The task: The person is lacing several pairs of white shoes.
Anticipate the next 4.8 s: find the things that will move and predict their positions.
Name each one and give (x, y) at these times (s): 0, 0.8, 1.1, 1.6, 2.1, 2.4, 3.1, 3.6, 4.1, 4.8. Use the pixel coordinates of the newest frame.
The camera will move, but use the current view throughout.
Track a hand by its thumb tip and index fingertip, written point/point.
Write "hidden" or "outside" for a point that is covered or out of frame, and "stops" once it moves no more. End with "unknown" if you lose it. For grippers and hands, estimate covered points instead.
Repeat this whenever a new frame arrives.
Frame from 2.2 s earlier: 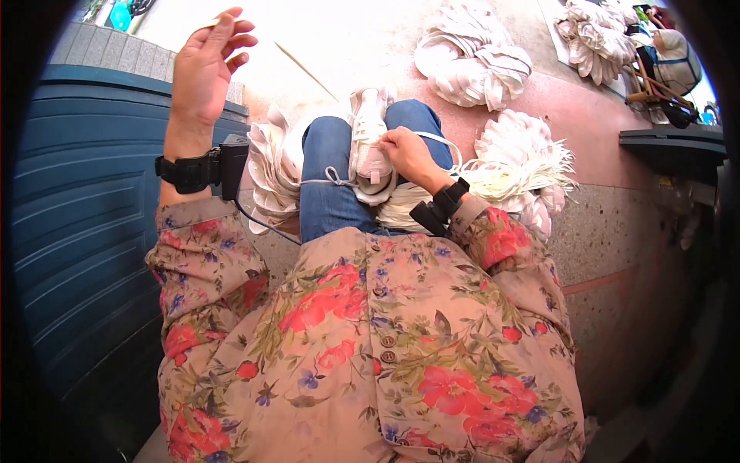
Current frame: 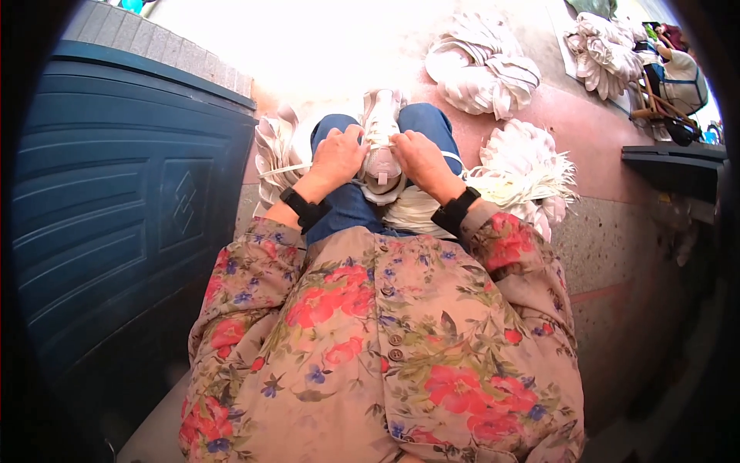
white shoelace: (379, 144) (381, 148) (381, 144) (379, 142) (390, 142) (397, 143) (380, 146) (377, 145) (381, 144) (394, 141)
left hand: (363, 144)/(358, 135) (357, 147)/(355, 146) (371, 142)/(369, 140) (364, 146)/(366, 143) (363, 148)/(364, 148) (331, 169)/(336, 153) (298, 120)/(305, 120) (354, 154)/(352, 159) (362, 147)/(356, 152) (376, 134)/(373, 129)
right hand: (398, 152)/(397, 145) (428, 144)/(424, 136) (395, 147)/(394, 143) (391, 147)/(394, 146) (425, 134)/(428, 136) (553, 133)/(548, 123) (439, 162)/(437, 161) (408, 155)/(407, 156) (410, 149)/(410, 150) (408, 157)/(411, 155)

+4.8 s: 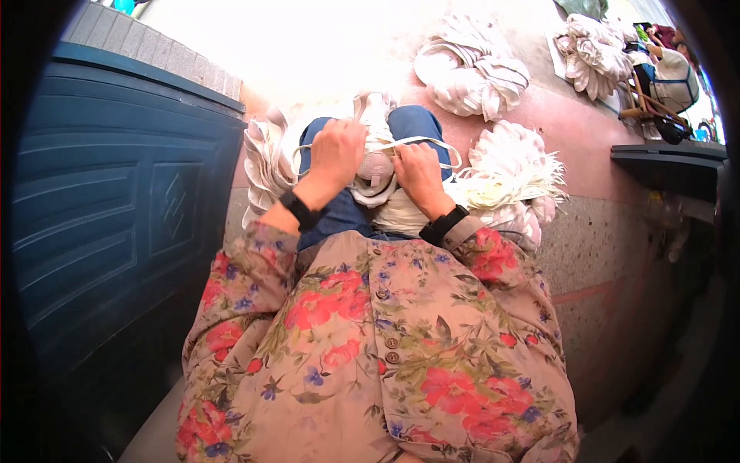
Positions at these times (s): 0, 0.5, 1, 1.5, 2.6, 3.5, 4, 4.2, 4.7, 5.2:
white shoe upper: (375, 148) (372, 155) (373, 164) (372, 149) stops
white shoelace: (384, 144) (410, 115) (481, 122) (417, 138) (377, 140) (371, 146) (369, 147) (368, 148) (369, 147) (371, 142)
left hand: (366, 136)/(363, 131) (399, 118)/(392, 99) (406, 133)/(407, 112) (346, 146)/(356, 122) (336, 143)/(335, 138) (243, 104)/(254, 106) (338, 162)/(337, 165) (343, 160)/(340, 164) (357, 165)/(351, 165) (354, 161)/(356, 145)
right hand: (397, 159)/(401, 157) (388, 157)/(388, 152) (556, 76)/(558, 73) (576, 85)/(563, 77) (459, 91)/(442, 101) (428, 134)/(425, 139) (402, 159)/(398, 160) (397, 163)/(394, 164) stops

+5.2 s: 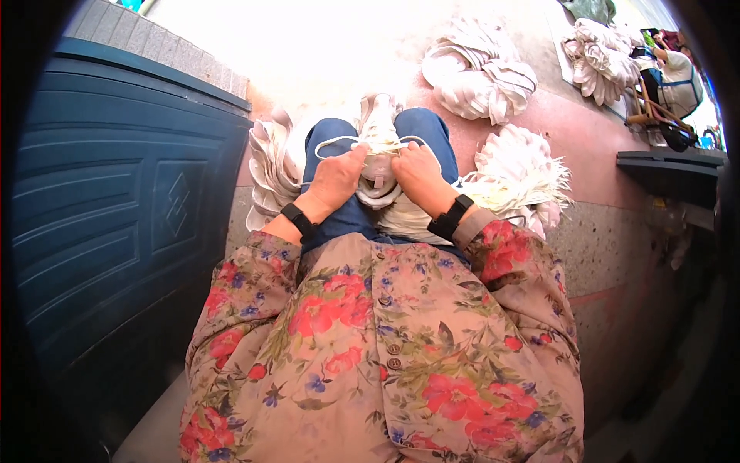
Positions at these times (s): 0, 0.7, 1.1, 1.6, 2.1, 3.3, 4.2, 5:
white shoe upper: (378, 150) (363, 153) (363, 153) (363, 153) (363, 153) (363, 153) hidden hidden
white shoelace: (378, 146) (363, 152) (363, 152) (363, 152) (363, 152) hidden hidden hidden
white shoe upper: hidden hidden hidden (238, 168) (328, 112) (376, 123) (384, 132) (373, 142)
stack of white shoe uppers: (274, 166) (274, 166) (276, 155) (226, 143) (227, 161) (264, 162) stops
left hand: (360, 164)/(362, 148) (350, 103)/(337, 94) (250, 132)/(244, 115) (205, 125)/(191, 106) (272, 101)/(268, 86) (364, 170)/(364, 150) (371, 191)/(386, 153) (373, 204)/(391, 190)
right hand: (400, 170)/(400, 169) (405, 78)/(397, 85) (547, 231)/(515, 251) (589, 275)/(562, 281) (313, 142)/(316, 137) (438, 118)/(421, 116) (420, 144)/(397, 134) (397, 168)/(404, 165)

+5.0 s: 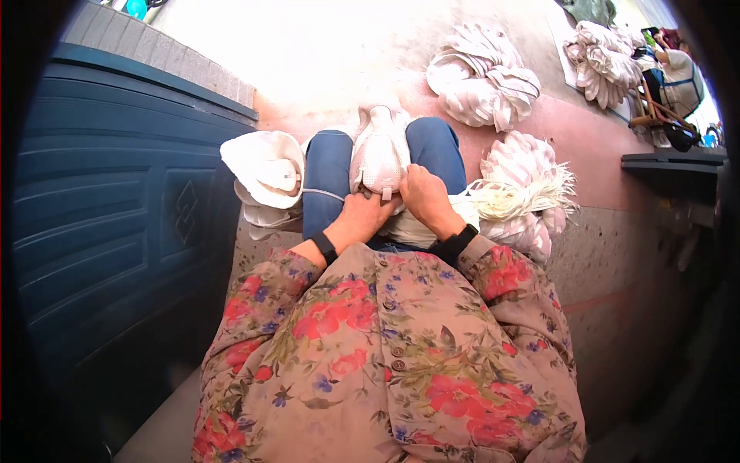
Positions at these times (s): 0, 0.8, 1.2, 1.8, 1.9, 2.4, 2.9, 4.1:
white shoelace: hidden hidden hidden hidden (422, 196) (448, 123) (398, 183) (400, 154)
left hand: (380, 211)/(398, 198) (359, 179)/(354, 183) (359, 186)/(359, 184) (412, 198)/(411, 194) (415, 202)/(414, 196) (397, 154)/(396, 171) (399, 174)/(396, 190) (375, 100)/(370, 100)
right hand: (404, 176)/(411, 172) (379, 193)/(373, 174) (416, 186)/(414, 175) (435, 201)/(434, 199) (436, 198)/(435, 196) (484, 146)/(478, 141) (405, 184)/(407, 186) (408, 155)/(402, 158)

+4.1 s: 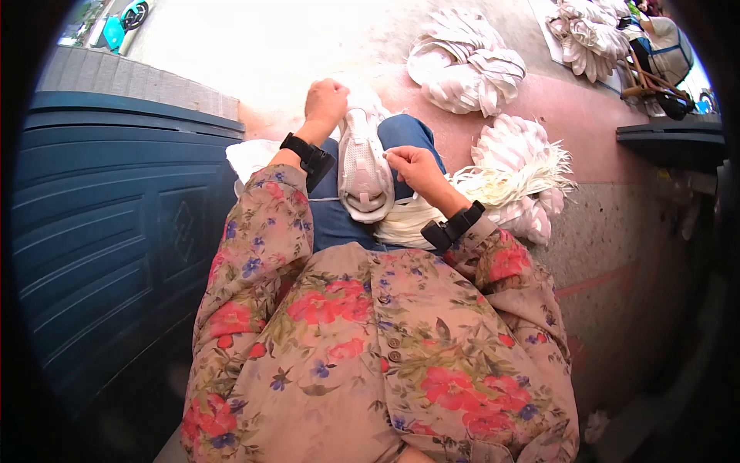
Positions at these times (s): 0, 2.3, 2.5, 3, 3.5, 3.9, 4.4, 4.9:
white shoelace: (383, 154) (355, 142) (355, 143) (363, 143) stops
left hand: (353, 101)/(349, 102) (106, 232)/(107, 227) (148, 179)/(150, 183) (341, 157)/(342, 148) (336, 156)/(336, 151) (338, 150)/(335, 149) (341, 142)/(337, 143) (348, 141)/(341, 145)
right hand: (390, 154)/(385, 158) (631, 151)/(631, 148) (659, 149)/(661, 140) (390, 157)/(388, 156) (389, 142)/(391, 147) (386, 142)/(385, 143) stops

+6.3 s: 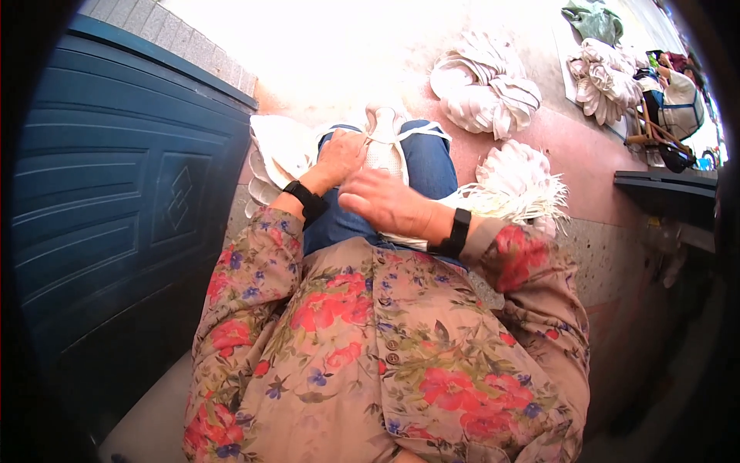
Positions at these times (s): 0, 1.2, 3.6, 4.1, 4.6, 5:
white shoe upper: (385, 153) (391, 138) (384, 166) (384, 163) stops
left hand: (365, 149)/(364, 145) (414, 169)/(411, 165) (401, 134)/(399, 128) (406, 119)/(403, 122) (186, 79)/(176, 97) (261, 106)/(261, 117)
right hand: (365, 194)/(356, 188) (421, 149)/(411, 155) unknown

